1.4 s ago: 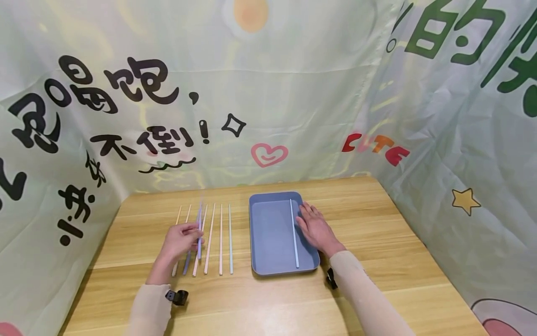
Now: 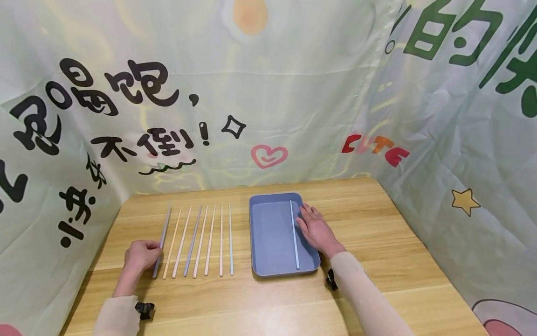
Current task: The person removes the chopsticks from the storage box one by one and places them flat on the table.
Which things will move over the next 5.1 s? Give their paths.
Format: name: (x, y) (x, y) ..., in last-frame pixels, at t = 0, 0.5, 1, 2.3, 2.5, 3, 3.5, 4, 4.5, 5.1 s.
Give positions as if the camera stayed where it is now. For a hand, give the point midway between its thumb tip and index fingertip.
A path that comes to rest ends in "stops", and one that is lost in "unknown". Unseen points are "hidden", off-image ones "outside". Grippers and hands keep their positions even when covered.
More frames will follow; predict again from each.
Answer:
left hand: (162, 249) (161, 252) (162, 253) (244, 216) (257, 218) (282, 228) (296, 238) (300, 239) (302, 244) (294, 242)

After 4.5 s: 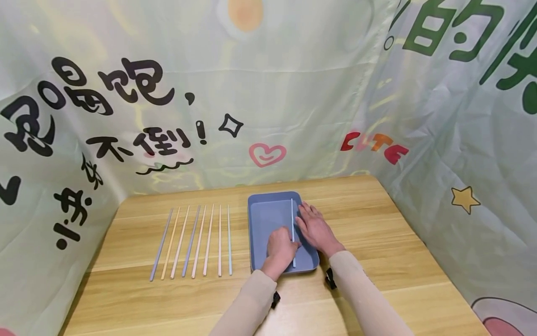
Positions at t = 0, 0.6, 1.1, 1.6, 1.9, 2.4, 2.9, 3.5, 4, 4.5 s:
light blue chopstick: (293, 232) (289, 229) (280, 228) (275, 223) (266, 220) (247, 220) (223, 219) (193, 225) (161, 232) (152, 240)
left hand: (301, 243) (292, 241) (284, 239) (279, 235) (270, 231) (251, 230) (225, 230) (194, 234) (161, 243) (152, 250)

